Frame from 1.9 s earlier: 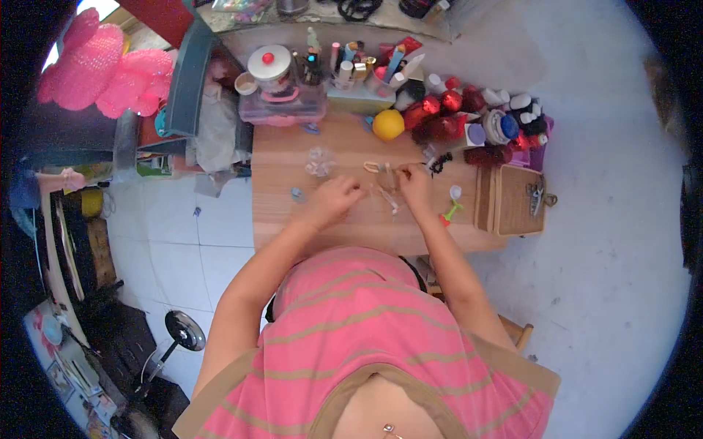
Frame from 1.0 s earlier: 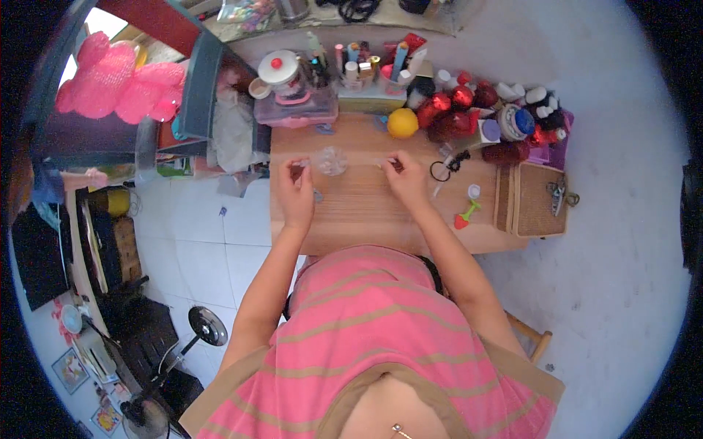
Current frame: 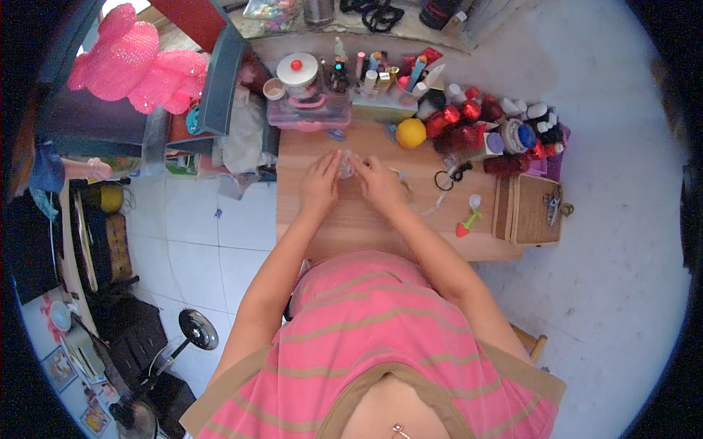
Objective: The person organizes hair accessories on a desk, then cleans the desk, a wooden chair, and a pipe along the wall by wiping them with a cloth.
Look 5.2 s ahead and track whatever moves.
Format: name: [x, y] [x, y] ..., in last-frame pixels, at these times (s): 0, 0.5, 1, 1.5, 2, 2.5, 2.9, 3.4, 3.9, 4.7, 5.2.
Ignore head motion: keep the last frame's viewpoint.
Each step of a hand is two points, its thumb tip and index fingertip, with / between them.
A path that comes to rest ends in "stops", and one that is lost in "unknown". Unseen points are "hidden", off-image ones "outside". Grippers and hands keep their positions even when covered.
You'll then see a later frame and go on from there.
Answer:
small blue hair clip: [322, 198] [322, 198] [322, 198] hidden hidden hidden hidden hidden hidden [326, 206] [396, 187]
clear plastic ampoule: [410, 207] [410, 207] [417, 205] [336, 176] [337, 181] [330, 168] [342, 165] hidden hidden hidden hidden
clear plastic ampoule: [428, 211] [425, 212] [427, 208] [375, 169] [368, 160] [365, 165] [358, 164] [352, 161] hidden hidden hidden
left hand: [340, 175]/[340, 153] [386, 213]/[391, 207] [403, 203]/[405, 197] [336, 178]/[330, 170] [331, 186]/[330, 185] [331, 169]/[332, 167] [339, 168]/[338, 164] [343, 161]/[341, 159] [341, 162]/[340, 157] [322, 207]/[324, 197] [390, 189]/[391, 180]
right hand: [364, 175]/[357, 163] [437, 216]/[436, 209] [427, 213]/[430, 207] [371, 175]/[375, 168] [367, 164]/[369, 157] [371, 169]/[372, 162] [363, 168]/[363, 161] [359, 167]/[354, 158] [354, 180]/[357, 177] [436, 211]/[436, 206] [446, 215]/[450, 210]

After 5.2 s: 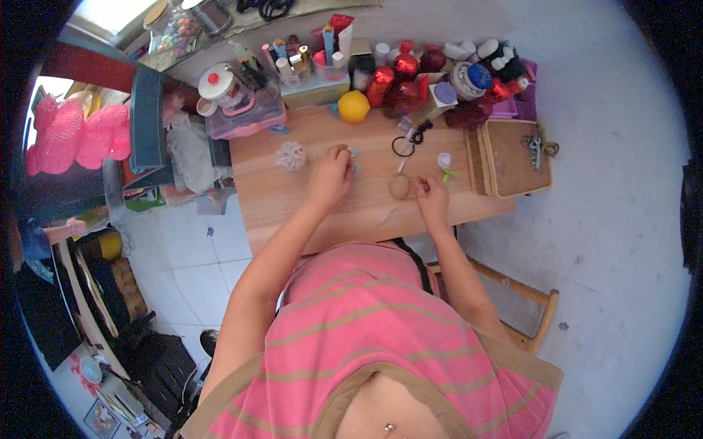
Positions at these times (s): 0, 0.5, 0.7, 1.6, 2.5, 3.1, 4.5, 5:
small blue hair clip: [354, 167] [351, 170] [347, 177] [328, 190] [309, 196] [297, 177] [311, 208] [341, 193]
cream oval hair clip: [350, 153] [348, 168] [344, 176] [328, 194] [309, 201] [298, 181] [311, 221] [336, 203]
blue triangular hair clip: [279, 130] [279, 130] [279, 130] [279, 130] [279, 130] [279, 130] [307, 204] [337, 185]
light blue hair clip: [333, 109] [333, 109] [333, 109] [333, 109] [333, 109] [333, 109] [345, 187] [349, 186]
clear plastic ampoule: hidden hidden [394, 160] [352, 169] [330, 149] [284, 150] hidden hidden
left hand: [347, 170]/[346, 161] [347, 174]/[346, 162] [349, 176]/[348, 167] [331, 191]/[330, 177] [310, 196]/[308, 185] [297, 178]/[286, 160] [317, 202]/[325, 205] [339, 181]/[349, 177]
right hand: [417, 184]/[421, 177] [411, 158]/[414, 153] [408, 154]/[410, 150] [401, 140]/[403, 138] [330, 153]/[335, 149] [283, 143]/[284, 139] [345, 197]/[349, 194] [410, 200]/[411, 193]

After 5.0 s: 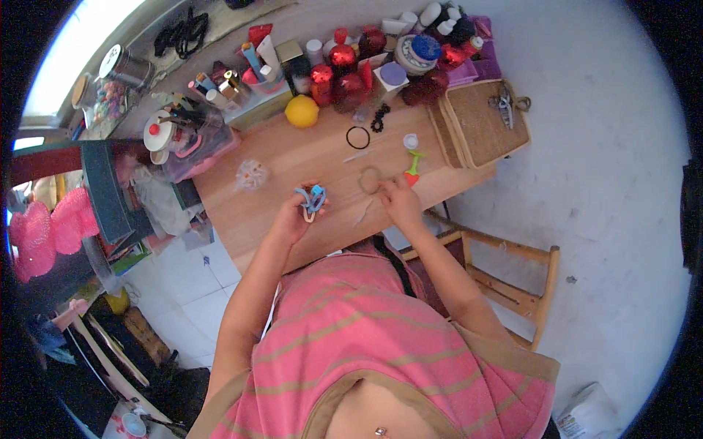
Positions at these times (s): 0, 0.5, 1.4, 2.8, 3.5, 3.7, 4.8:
small blue hair clip: [311, 202] [337, 186] [438, 175] hidden hidden hidden hidden
cream oval hair clip: [309, 213] [338, 202] [436, 185] hidden hidden hidden hidden
blue triangular hair clip: [304, 196] [332, 181] [442, 171] hidden hidden hidden hidden
light blue hair clip: [317, 193] [347, 180] [439, 178] hidden hidden hidden hidden
tan hair tie: [370, 180] [360, 189] [447, 174] hidden hidden hidden hidden
left hand: [306, 192]/[316, 184] [331, 177]/[348, 171] [444, 178]/[441, 174] [487, 66]/[493, 63] [468, 63]/[471, 52] [472, 67]/[475, 56] [372, 183]/[378, 175]
right hand: [384, 190]/[383, 182] [366, 187]/[371, 183] [483, 162]/[480, 160] [463, 171]/[463, 170] [453, 187]/[451, 184] [465, 183]/[463, 182] [438, 138]/[438, 132]

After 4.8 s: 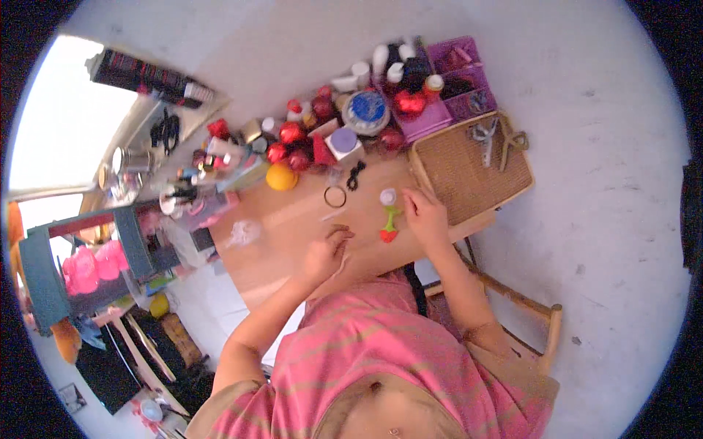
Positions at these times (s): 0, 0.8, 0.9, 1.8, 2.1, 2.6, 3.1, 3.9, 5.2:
red and green tulip stand: [389, 225] [360, 238] [357, 231] [188, 113] [205, 99] [175, 115] stops
black braided hair tie: [356, 175] [356, 175] [356, 175] [356, 175] [356, 175] [356, 175] [356, 175] [356, 175] [434, 180]
bunch of black hair ties: [165, 132] [165, 132] [165, 132] [165, 132] [165, 132] [179, 119] [191, 170] [469, 172] [466, 169]
left hand: [344, 243]/[350, 236] [349, 251]/[350, 232] [352, 247]/[349, 226] [243, 240]/[243, 235] [216, 242]/[215, 236] [195, 121]/[178, 111] [199, 169]/[185, 157] [435, 195]/[442, 179] [336, 189]/[332, 173]
right hand: [410, 197]/[411, 190] [360, 224]/[358, 222] [358, 220]/[354, 217] [187, 115]/[194, 111] [207, 102]/[213, 95] [228, 159]/[226, 147] [289, 200]/[286, 190] [475, 179]/[489, 171] [432, 181]/[441, 175]

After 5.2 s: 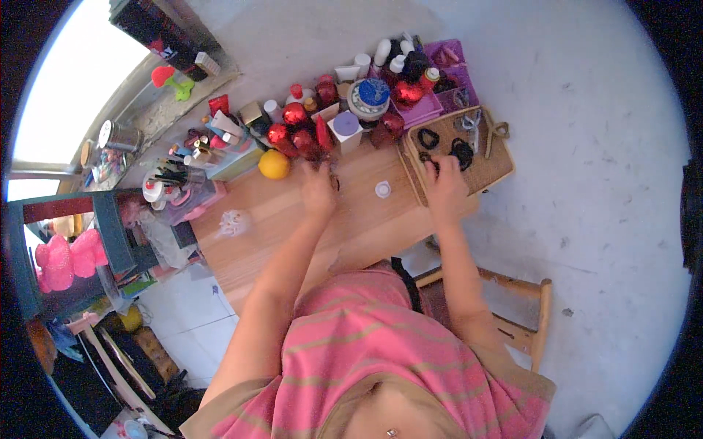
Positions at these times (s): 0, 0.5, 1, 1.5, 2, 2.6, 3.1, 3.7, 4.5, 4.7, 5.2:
thin black hair tie: [333, 183] [333, 183] [333, 183] [333, 183] [333, 183] [333, 183] [333, 183] [333, 182] [446, 162] [438, 165] [438, 165]
black braided hair tie: [429, 165] [448, 163] [448, 163] [448, 163] [448, 163] hidden hidden hidden hidden hidden hidden
small clear plastic box: [322, 162] [337, 188] [324, 199] [365, 162] stops
clear plastic ampoule: hidden hidden hidden hidden [334, 210] [226, 216] hidden hidden hidden hidden hidden
clear plastic ampoule: hidden hidden hidden [336, 253] [303, 228] [215, 221] hidden hidden hidden hidden hidden
left hand: [329, 177]/[325, 162] [327, 187]/[329, 183] [314, 210]/[313, 202] [328, 249]/[321, 244] [309, 234]/[305, 231] [222, 225]/[213, 219] [232, 231]/[229, 218] [230, 228]/[211, 208] [336, 217]/[338, 209] [378, 203]/[381, 191] [381, 193]/[390, 198]
right hand: [428, 166]/[436, 160] [355, 194]/[359, 178] [330, 205]/[329, 184] [361, 188]/[368, 180] [345, 210]/[349, 206] [239, 212]/[235, 208] [238, 216]/[236, 214] [309, 195]/[309, 187] [443, 178]/[445, 174] [420, 193]/[423, 189] [399, 200]/[406, 185]

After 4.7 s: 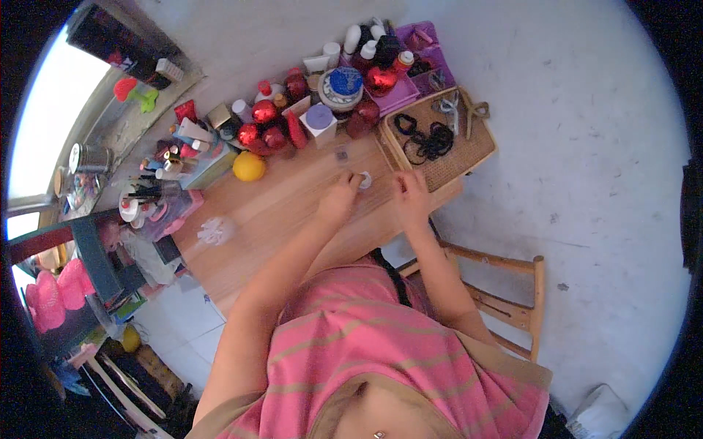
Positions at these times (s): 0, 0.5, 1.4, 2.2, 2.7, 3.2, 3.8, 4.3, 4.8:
clear cup of plastic ampoules: [215, 232] [215, 232] [215, 232] [217, 221] [210, 192] [162, 234] [147, 244] [142, 238] [90, 167]
small round orange and white jar: [364, 180] [375, 189] [390, 76] hidden hidden hidden hidden hidden hidden
left hand: [358, 195]/[359, 182] [360, 185]/[370, 189] [260, 246]/[254, 244] [238, 214]/[215, 215] [231, 191]/[201, 191] [185, 229]/[158, 237] [172, 238]/[152, 237] [166, 243]/[142, 238] [159, 207]/[129, 206]
right hand: [400, 180]/[403, 176] [379, 191]/[385, 174] [398, 79]/[398, 80] [342, 168]/[342, 162] [272, 207]/[270, 200] [214, 229]/[209, 222] [158, 250]/[136, 231] [152, 250]/[120, 216] [97, 175]/[82, 115]

